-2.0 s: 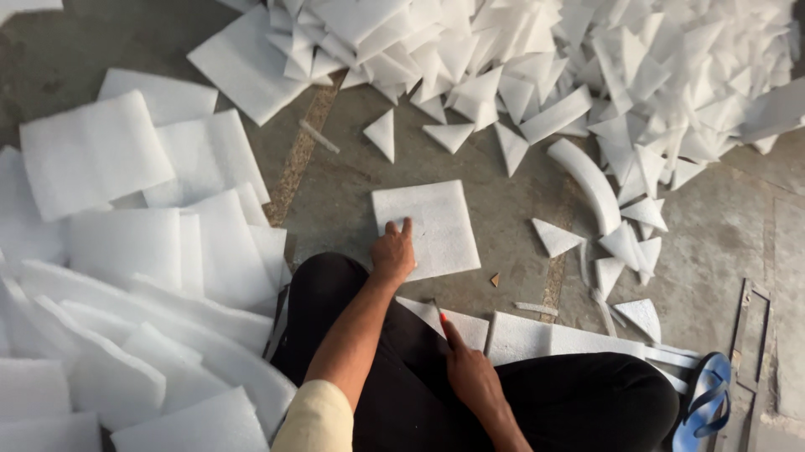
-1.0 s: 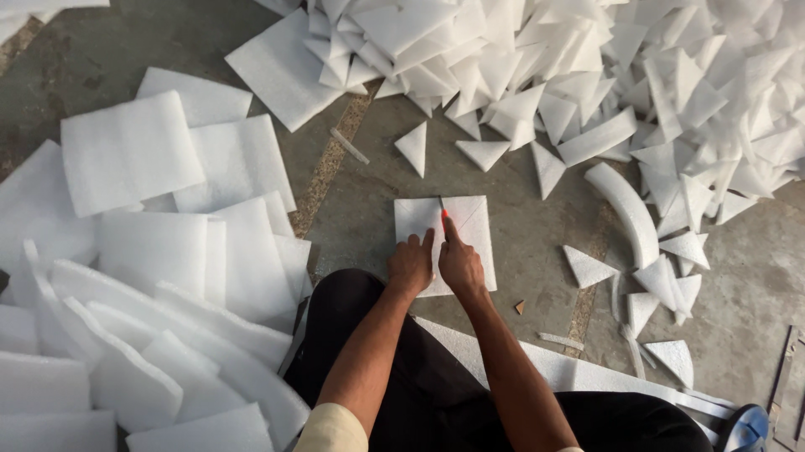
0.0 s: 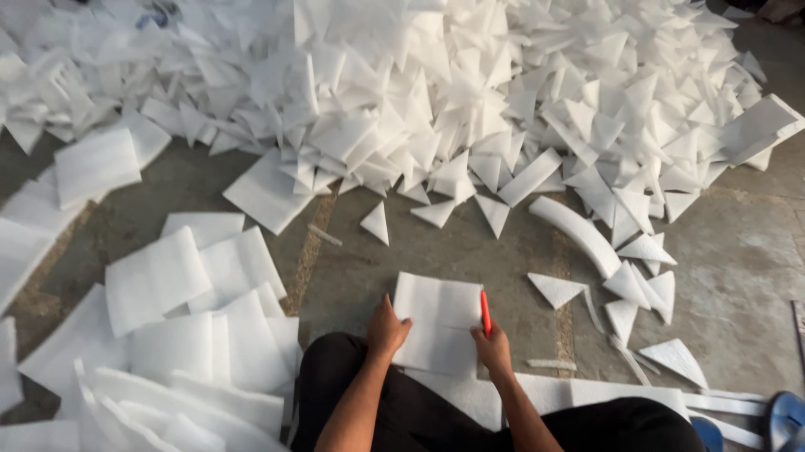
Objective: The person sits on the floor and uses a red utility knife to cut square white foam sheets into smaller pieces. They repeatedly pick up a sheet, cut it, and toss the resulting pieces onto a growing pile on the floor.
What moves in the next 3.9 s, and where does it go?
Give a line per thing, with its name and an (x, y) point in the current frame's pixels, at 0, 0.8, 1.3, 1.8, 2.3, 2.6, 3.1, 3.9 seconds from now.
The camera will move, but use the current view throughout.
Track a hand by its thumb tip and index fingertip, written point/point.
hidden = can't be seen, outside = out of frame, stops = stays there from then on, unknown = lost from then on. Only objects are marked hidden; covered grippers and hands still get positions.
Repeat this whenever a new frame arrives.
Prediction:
red utility knife: (485, 314) (458, 313) (457, 320) (514, 293) (497, 295) (496, 314) (480, 308) (490, 307)
square white foam sheet: (438, 324) (427, 322) (447, 339) (416, 309) (454, 371) hidden hidden hidden
square white foam sheet: (254, 342) (254, 342) (254, 342) (254, 342) (254, 342) (254, 342) (252, 321) (415, 276)
left hand: (412, 318)/(390, 293) (419, 308)/(421, 297) (449, 360)/(448, 336) (408, 302)/(403, 290) (455, 383)/(457, 331) (306, 141)/(255, 111) (296, 342)/(248, 317) (367, 277)/(360, 253)
right hand: (473, 326)/(477, 322) (439, 330)/(440, 326) (453, 355)/(461, 320) (490, 313)/(511, 316) (495, 312)/(490, 307) (497, 327)/(492, 323) (482, 319)/(478, 317) (482, 331)/(487, 311)

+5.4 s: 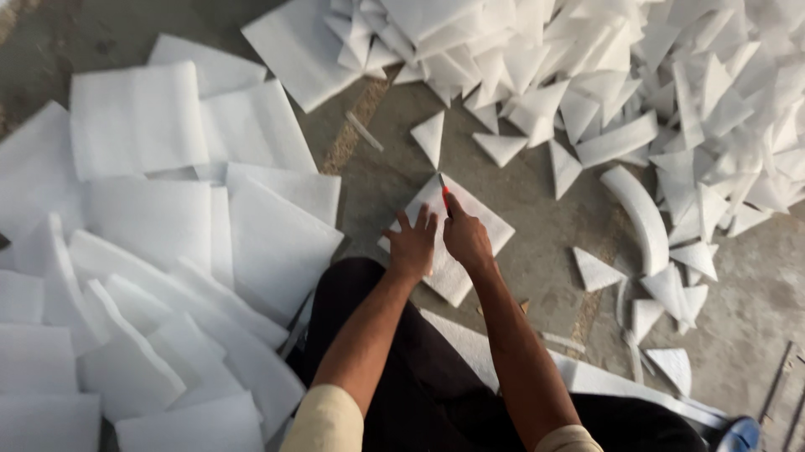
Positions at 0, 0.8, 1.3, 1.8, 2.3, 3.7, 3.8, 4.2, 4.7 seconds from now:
red utility knife: (445, 195) (467, 303) (460, 193) (463, 269) (473, 289) (471, 310) (470, 292) (463, 211) (467, 290)
square white foam sheet: (447, 239) (456, 241) stops
left hand: (426, 271)/(432, 213) (434, 268)/(437, 224) (440, 274)/(437, 219) (443, 273)/(439, 219) (449, 269)/(437, 228) (444, 265)/(442, 233) (443, 273)/(445, 226) (439, 267)/(443, 220) (441, 264)/(444, 219)
right hand: (449, 223)/(451, 196) (469, 337)/(477, 303) (461, 222)/(465, 191) (469, 296)/(467, 267) (474, 322)/(481, 289) (473, 346)/(482, 311) (472, 326)/(480, 293) (463, 242)/(470, 213) (473, 320)/(474, 284)

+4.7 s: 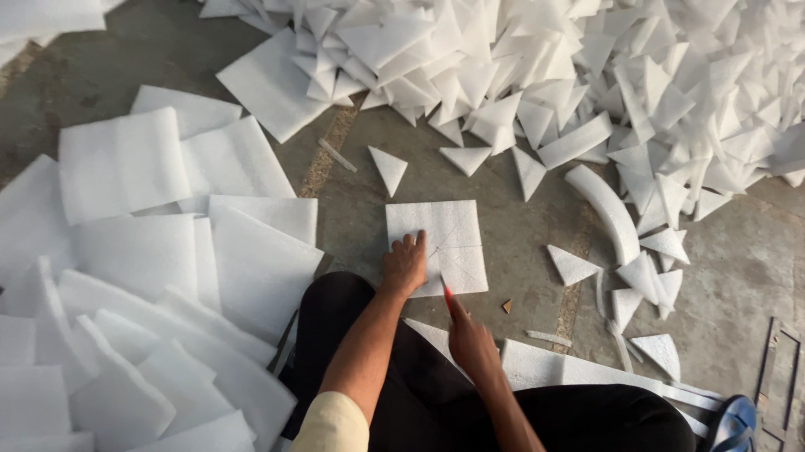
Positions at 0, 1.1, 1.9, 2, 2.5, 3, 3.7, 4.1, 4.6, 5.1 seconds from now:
red utility knife: (448, 295) (479, 298) (459, 293) (478, 294) (522, 291) (529, 281) (501, 297) (496, 306) (515, 299) (488, 303)
square white foam sheet: (436, 249) (445, 287) (444, 312) (458, 311) (451, 315) (456, 268) hidden hidden hidden hidden
square white foam sheet: (260, 271) (260, 271) (260, 271) (260, 271) (260, 271) (260, 271) (271, 263) (396, 221) (379, 187) (435, 262)
left hand: (423, 275)/(422, 232) (457, 288)/(445, 273) (447, 335)/(452, 295) (452, 343)/(459, 294) (445, 318)/(434, 276) (455, 281)/(485, 203) (283, 284)/(293, 231) (365, 228)/(365, 208) (382, 214)/(390, 195) (425, 301)/(427, 259)
right hand: (456, 323)/(453, 289) (470, 299)/(464, 290) (443, 312)/(458, 283) (441, 306)/(453, 280) (497, 299)/(502, 291) (530, 295)/(515, 284) (505, 310)/(491, 300) (490, 321)/(486, 309) (497, 315)/(494, 305) (478, 318)/(485, 301)

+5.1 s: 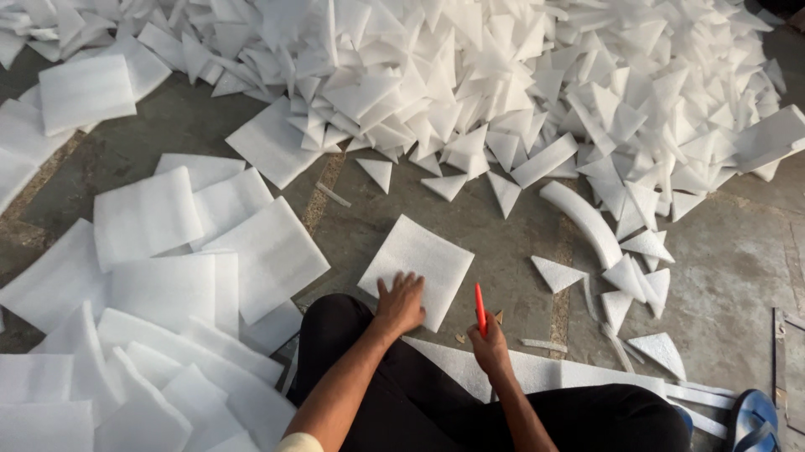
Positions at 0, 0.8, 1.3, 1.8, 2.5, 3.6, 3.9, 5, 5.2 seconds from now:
red utility knife: (481, 310) (412, 226) (429, 278) (452, 330) (410, 224) (432, 271) (424, 245) (445, 303) (430, 261)
left hand: (419, 314)/(417, 275) (417, 307)/(406, 252) (418, 307)/(407, 252) (422, 292)/(415, 267) (418, 301)/(408, 252) (426, 308)/(409, 259) (427, 308)/(410, 258) stops
right hand: (472, 326)/(478, 309) (418, 254)/(418, 226) (439, 305)/(434, 277) (460, 364)/(459, 327) (416, 247)/(415, 222) (438, 298)/(440, 273) (429, 267)/(430, 243) (452, 332)/(454, 303) (437, 287)/(439, 261)

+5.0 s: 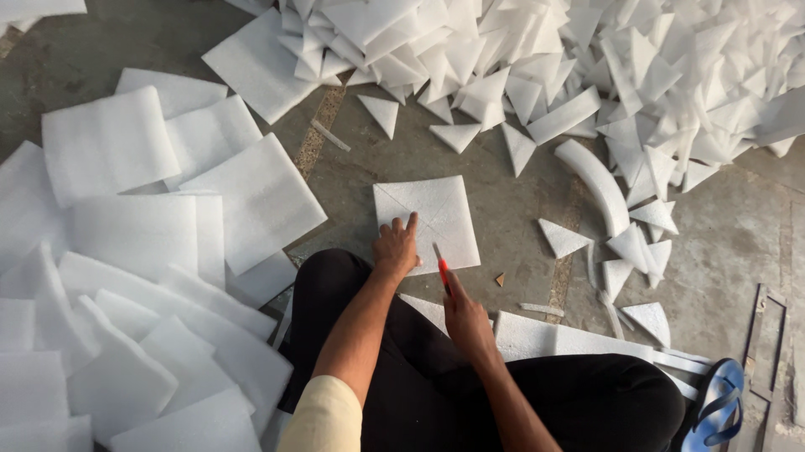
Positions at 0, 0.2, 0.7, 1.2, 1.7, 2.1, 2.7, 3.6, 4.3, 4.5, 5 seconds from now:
red utility knife: (443, 267) (430, 220) (427, 216) (462, 304) (490, 263) (492, 267) (467, 264) (441, 301) (481, 270) (474, 276) (492, 266)
square white foam sheet: (426, 226) (427, 225) (428, 226) (428, 239) (439, 248) (448, 267) (441, 264) (427, 322) (454, 319) (461, 337) hidden
left hand: (419, 263)/(412, 214) (420, 263)/(411, 211) (421, 262)/(413, 212) (431, 269)/(409, 234) (411, 241)/(385, 215) (436, 251)/(419, 235) (437, 261)/(435, 238) (418, 349)/(425, 298) (440, 336)/(436, 278) (466, 372)/(460, 288) outside
right hand: (448, 298)/(452, 268) (436, 250)/(439, 222) (435, 245)/(435, 219) (463, 335)/(472, 316) (479, 277)/(481, 270) (474, 274)/(476, 267) (454, 273)/(454, 270) (436, 346)/(444, 287) (481, 294)/(485, 282) (483, 292)/(473, 284) (491, 281)/(477, 283)

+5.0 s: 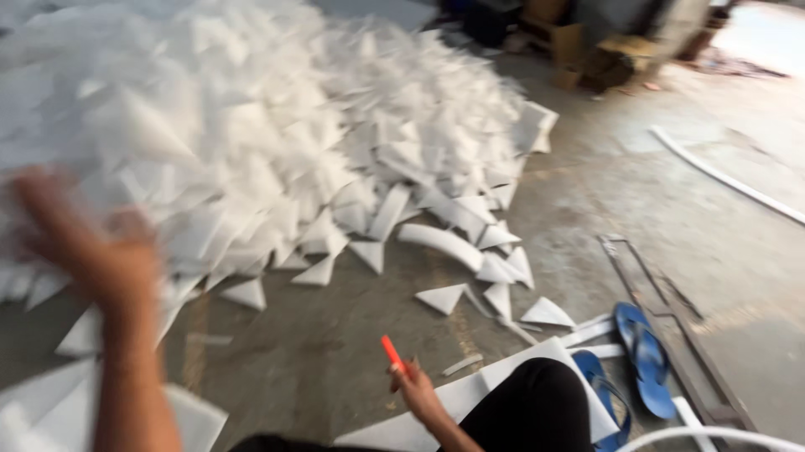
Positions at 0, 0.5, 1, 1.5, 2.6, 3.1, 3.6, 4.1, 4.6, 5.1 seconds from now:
red utility knife: (392, 354) (392, 365) (384, 356) (367, 365) (347, 380) (364, 393) (308, 316) (357, 383) (353, 375) (319, 329)
square white foam sheet: (182, 421) (163, 412) (254, 342) (325, 357) (323, 356) (326, 343) (327, 352) stops
left hand: (146, 229)/(89, 200) (237, 427)/(175, 407) (276, 376)/(273, 345) (335, 391)/(308, 351) (338, 392)/(309, 346) (335, 376)/(318, 353) (341, 391)/(311, 348) stops
right hand: (395, 367)/(391, 376) (385, 386)/(388, 377) (383, 383)/(385, 367) (377, 389)/(376, 358) (366, 404)/(347, 373) (383, 420)/(371, 386) (324, 339)/(316, 316) (374, 405)/(364, 380) (371, 400)/(362, 371) (330, 349)/(323, 325)

